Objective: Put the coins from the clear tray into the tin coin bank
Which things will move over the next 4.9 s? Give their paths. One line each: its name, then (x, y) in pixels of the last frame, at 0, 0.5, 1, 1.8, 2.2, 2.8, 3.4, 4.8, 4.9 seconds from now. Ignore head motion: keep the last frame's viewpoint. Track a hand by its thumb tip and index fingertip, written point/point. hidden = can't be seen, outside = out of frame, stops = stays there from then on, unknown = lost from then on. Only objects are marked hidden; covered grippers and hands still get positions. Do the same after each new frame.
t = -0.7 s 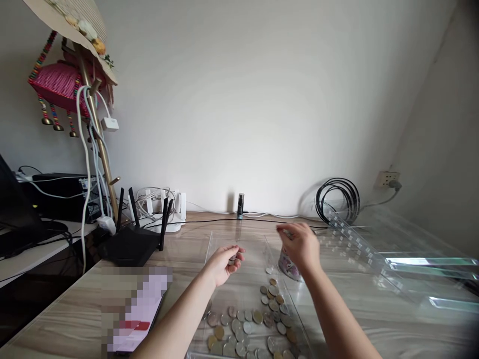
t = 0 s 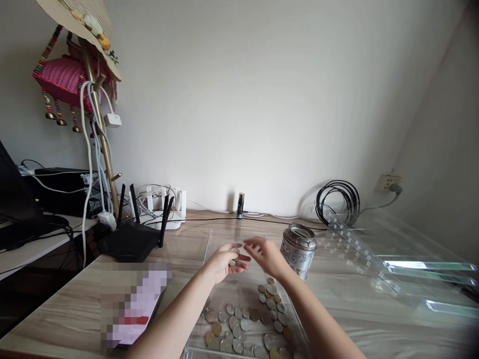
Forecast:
handful of coins: (233, 262) (233, 263) (234, 265) (227, 252) (232, 258) stops
silver coin: (241, 245) (271, 237) (299, 229) hidden hidden hidden hidden hidden hidden
left hand: (240, 255)/(243, 246) (239, 256)/(241, 250) (244, 256)/(247, 258) (229, 246)/(234, 245) (235, 253)/(240, 247) (231, 242)/(240, 247) (237, 252)/(245, 252) (236, 245)/(246, 251) (236, 246)/(246, 250)
right hand: (250, 246)/(244, 241) (271, 234)/(266, 230) (301, 229)/(301, 229) (279, 228)/(276, 224) (302, 228)/(302, 227) (239, 261)/(233, 261) (301, 227)/(300, 229) stops

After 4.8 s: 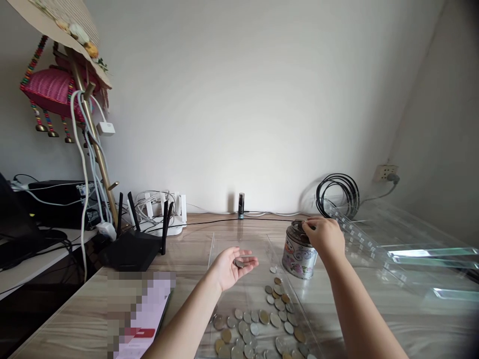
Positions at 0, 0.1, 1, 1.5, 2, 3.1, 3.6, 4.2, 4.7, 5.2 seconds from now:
small coin: hidden hidden hidden (236, 260) (235, 259) (302, 224) hidden hidden hidden hidden
left hand: (240, 247)/(250, 252) (240, 248)/(250, 252) (233, 240)/(249, 247) (233, 241)/(249, 249) (226, 236)/(242, 240) (240, 246)/(245, 245) (258, 286)/(252, 276) (239, 342)/(241, 337) (261, 346)/(260, 339) outside
right hand: (305, 222)/(305, 225) (305, 222)/(305, 225) (248, 255)/(246, 263) (302, 222)/(300, 219) (272, 234)/(267, 224) (305, 225)/(304, 225) (251, 283)/(258, 278) (270, 354)/(273, 341) outside/(258, 354) outside/(257, 350)

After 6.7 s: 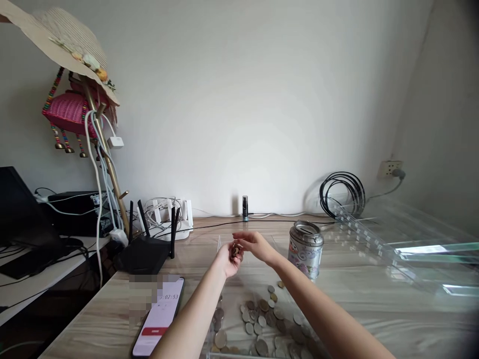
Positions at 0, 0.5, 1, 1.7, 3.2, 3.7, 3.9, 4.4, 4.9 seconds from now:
handful of coins: (235, 251) (239, 262) (240, 263) (241, 264) (239, 263) (242, 268) (241, 266) (242, 264) (241, 262)
left hand: (237, 244)/(238, 248) (243, 253)/(247, 253) (245, 260)/(249, 254) (250, 249)/(252, 258) (245, 248)/(251, 253) (246, 264)/(252, 258) (248, 260)/(250, 256) (248, 255)/(250, 250) (244, 258)/(248, 252)
right hand: (240, 242)/(232, 237) (245, 260)/(241, 260) (303, 220)/(303, 221) (248, 245)/(250, 255) (244, 252)/(243, 255) (306, 226)/(305, 225) (306, 228)/(304, 226) (249, 251)/(245, 251) (302, 224)/(301, 221)

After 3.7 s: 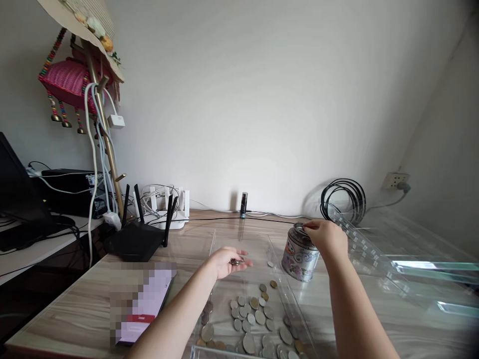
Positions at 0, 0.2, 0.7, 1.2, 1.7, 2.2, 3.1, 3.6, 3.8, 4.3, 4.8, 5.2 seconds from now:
handful of coins: (236, 262) (235, 261) (236, 258) (235, 257) (234, 255) (236, 252) (235, 255) (226, 254) (230, 255) (231, 256) stops
silver coin: hidden hidden hidden hidden hidden hidden hidden hidden hidden (236, 240) (242, 244) (294, 217)
left hand: (240, 260)/(247, 254) (243, 256)/(245, 252) (244, 250)/(245, 246) (238, 253)/(243, 248) (239, 244)/(242, 243) (239, 238)/(246, 243) (240, 244)/(241, 236) (229, 247)/(231, 241) (234, 254)/(236, 244) (235, 241)/(239, 236) (241, 242)/(243, 234) (238, 255)/(242, 249)
right hand: (306, 227)/(305, 226) (306, 230)/(303, 228) (245, 246)/(241, 247) (302, 224)/(302, 222) (256, 233)/(252, 234) (241, 247)/(239, 247) (250, 238)/(246, 240) (300, 222)/(298, 221) (307, 230)/(304, 229) (245, 239)/(242, 245) (247, 241)/(245, 248) (295, 219)/(294, 217)

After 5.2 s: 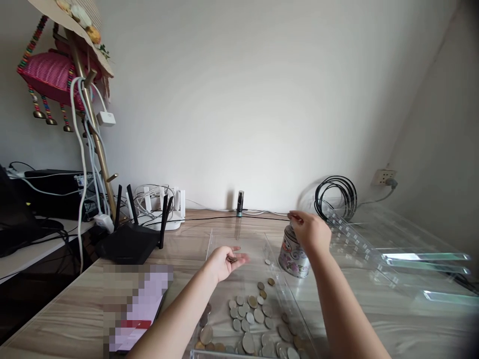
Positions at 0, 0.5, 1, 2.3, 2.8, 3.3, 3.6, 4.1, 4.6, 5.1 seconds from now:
silver coin: hidden hidden hidden hidden hidden (233, 248) (233, 246) (300, 208) (298, 226) (301, 227)
left hand: (235, 255)/(239, 248) (240, 246)/(243, 248) (238, 242)/(243, 245) (233, 238)/(244, 246) (234, 243)/(241, 246) (232, 241)/(239, 244) (227, 232)/(242, 237) (236, 242)/(241, 245) (238, 246)/(243, 247) (243, 250)/(244, 250)
right hand: (291, 218)/(290, 215) (282, 219)/(279, 216) (240, 246)/(239, 249) (237, 245)/(236, 249) (260, 226)/(258, 228) (284, 218)/(281, 214) (238, 249)/(232, 247) (301, 206)/(301, 210) (300, 227)/(303, 226) (301, 230)/(303, 230)

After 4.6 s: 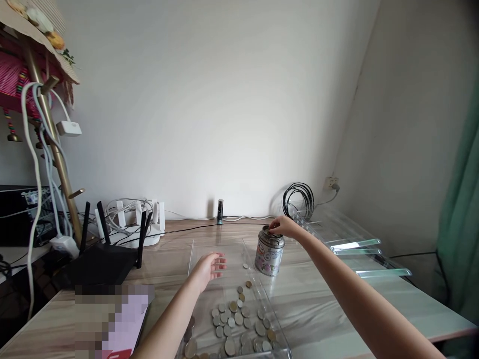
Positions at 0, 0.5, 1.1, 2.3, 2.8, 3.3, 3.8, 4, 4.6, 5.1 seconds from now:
left hand: (219, 254)/(223, 255) (224, 258)/(225, 257) (225, 260)/(226, 259) (222, 257)/(224, 256) (218, 254)/(222, 256) (203, 263)/(208, 261) (231, 354)/(237, 340) outside/(238, 347) outside/(252, 354) outside
right hand: (271, 231)/(273, 229) (272, 233)/(274, 233) (274, 233)/(275, 230) (263, 220)/(260, 220) (221, 325)/(215, 313) (197, 346)/(195, 347) (262, 347)/(254, 333) (252, 341)/(252, 329) outside/(251, 345) outside/(244, 344)

